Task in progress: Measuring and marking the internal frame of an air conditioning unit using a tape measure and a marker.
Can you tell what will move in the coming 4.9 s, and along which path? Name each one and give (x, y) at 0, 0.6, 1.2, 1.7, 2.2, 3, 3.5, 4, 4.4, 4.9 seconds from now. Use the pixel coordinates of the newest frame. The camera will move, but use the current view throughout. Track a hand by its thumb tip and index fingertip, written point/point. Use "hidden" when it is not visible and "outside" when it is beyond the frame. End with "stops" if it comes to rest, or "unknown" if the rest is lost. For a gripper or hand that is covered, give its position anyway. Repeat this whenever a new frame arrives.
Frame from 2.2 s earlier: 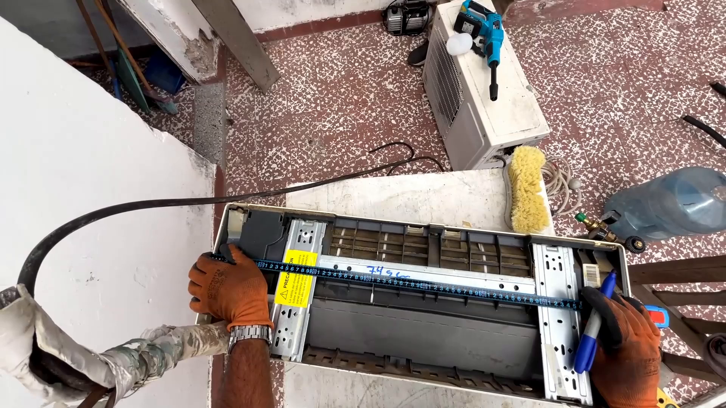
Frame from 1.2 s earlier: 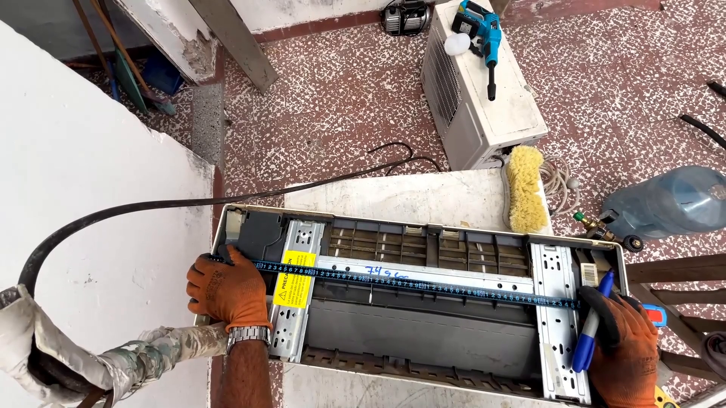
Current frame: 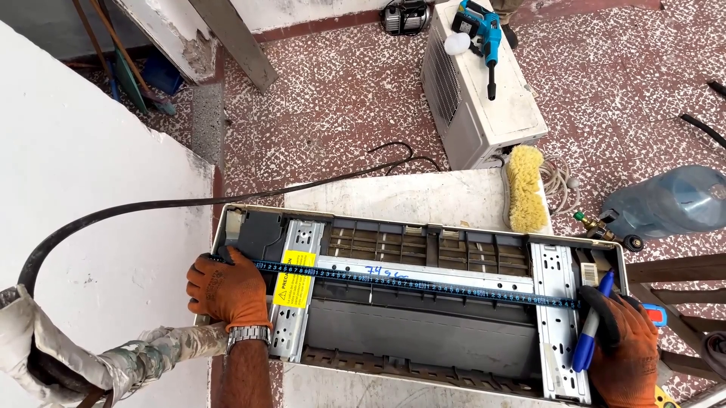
blue marker pen: (593, 322) (592, 322) (592, 321) (593, 321) (593, 320) (593, 321) (593, 321) (592, 321) (607, 317) (510, 254)
right hand: (589, 323)/(587, 295) (589, 325)/(587, 295) (590, 322)/(587, 296) (590, 326)/(587, 295) (589, 327)/(587, 295) (589, 325)/(587, 295) (592, 326)/(589, 295) (589, 323)/(587, 294) (604, 328)/(605, 294) (484, 262)/(480, 241)

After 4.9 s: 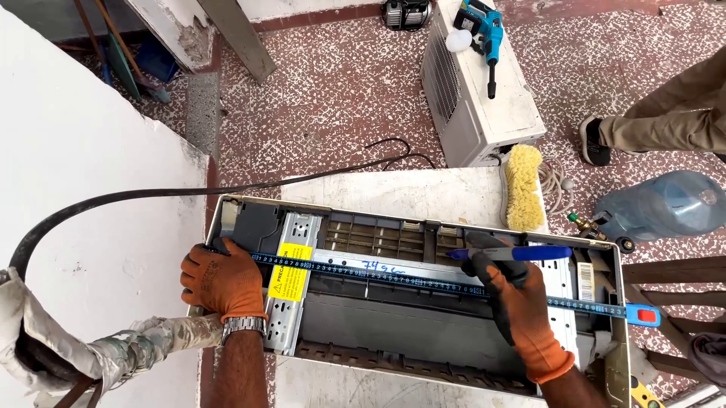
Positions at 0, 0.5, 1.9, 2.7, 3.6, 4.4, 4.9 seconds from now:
blue marker pen: (510, 254) (443, 243) (446, 236) stops
right hand: (484, 261)/(480, 240) (416, 260)/(418, 243) (421, 255)/(425, 239) stops

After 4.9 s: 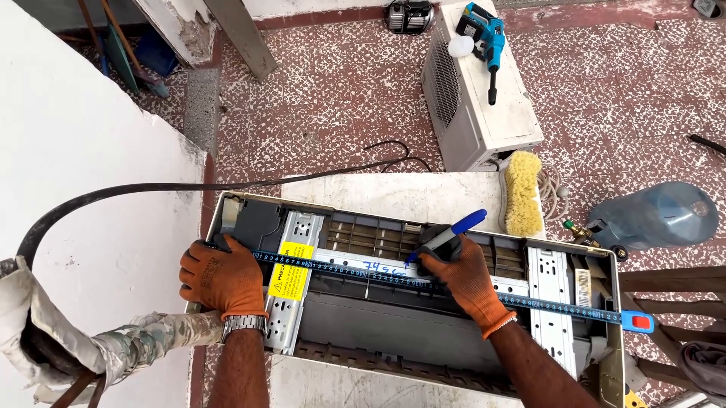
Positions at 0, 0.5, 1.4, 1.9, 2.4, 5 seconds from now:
blue tape measure: (429, 284) (429, 284) (429, 285) (426, 285) (413, 285) (605, 389)
blue marker pen: (447, 236) (446, 237) (448, 237) (598, 317) (661, 324) hidden
left hand: (223, 237)/(197, 249) (223, 237)/(198, 249) (223, 238)/(199, 249) (223, 237)/(196, 251) (199, 242)/(181, 246) (598, 256)/(599, 235)
right hand: (421, 253)/(429, 240) (420, 254)/(427, 242) (426, 252)/(431, 241) (567, 298)/(565, 287) (634, 338)/(653, 304) unknown

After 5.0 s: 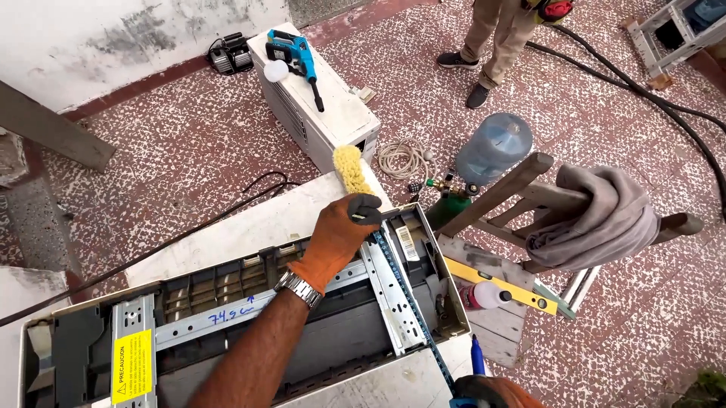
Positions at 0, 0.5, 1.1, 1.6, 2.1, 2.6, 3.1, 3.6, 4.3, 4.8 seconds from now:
blue tape measure: (422, 324) (426, 283) (432, 281) (439, 295) stops
blue marker pen: hidden (456, 342) (463, 351) (472, 372) (478, 386) (489, 393) (490, 386) (490, 385) (488, 386) (496, 386)
left hand: (377, 220)/(375, 202) (405, 203)/(407, 192) (409, 204)/(406, 196) (417, 217)/(403, 200) (418, 214)/(404, 207) (418, 214)/(405, 208) (418, 215)/(401, 208) (417, 217)/(399, 209) (416, 216)/(399, 208) (412, 208)/(395, 197)

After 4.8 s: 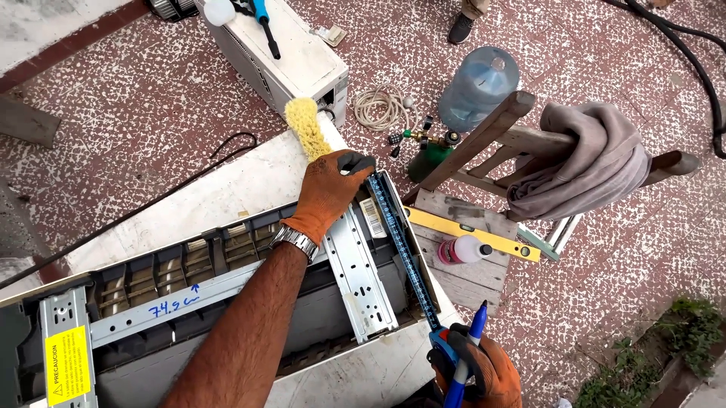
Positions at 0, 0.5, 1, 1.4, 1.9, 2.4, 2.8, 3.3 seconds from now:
blue tape measure: (411, 265) (373, 327) (335, 392) (303, 382) (298, 382) (290, 391) stops
blue marker pen: (466, 357) (424, 361) (368, 366) (389, 240) (374, 238) (390, 263) (395, 258) (391, 256)
left hand: (371, 169)/(353, 155) (235, 299)/(235, 307) (320, 369)/(333, 348) (315, 373)/(306, 339) (310, 368)/(305, 339) stops

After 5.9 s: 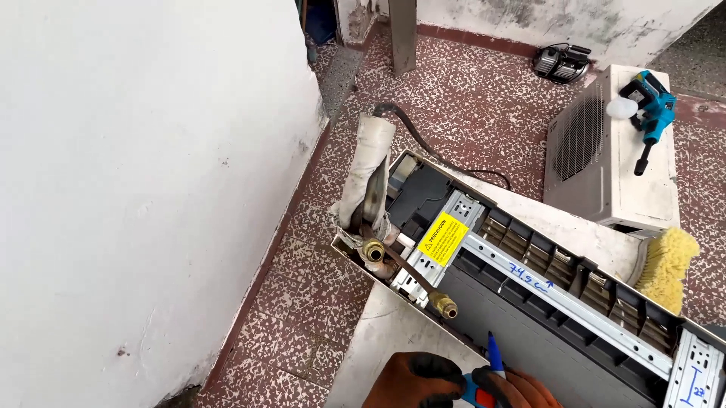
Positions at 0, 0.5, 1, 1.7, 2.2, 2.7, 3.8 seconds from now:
blue tape measure: (478, 393) (462, 362) (449, 290) (432, 278) (434, 278) (434, 283) (499, 308)
blue marker pen: (496, 358) (517, 346) (495, 324) (479, 308) (481, 311) (480, 319) (543, 351)
left hand: (461, 385)/(459, 375) (378, 300)/(387, 297) (367, 277)/(339, 239) (356, 291)/(368, 268) (359, 274)/(362, 246) (369, 284)/(349, 244) (389, 286)/(348, 246)
right hand: (482, 392)/(494, 373) (496, 405)/(507, 359) (477, 338)/(482, 294) (490, 336)/(469, 281) (489, 339)/(473, 281) (488, 348)/(471, 287) (513, 358)/(532, 315)

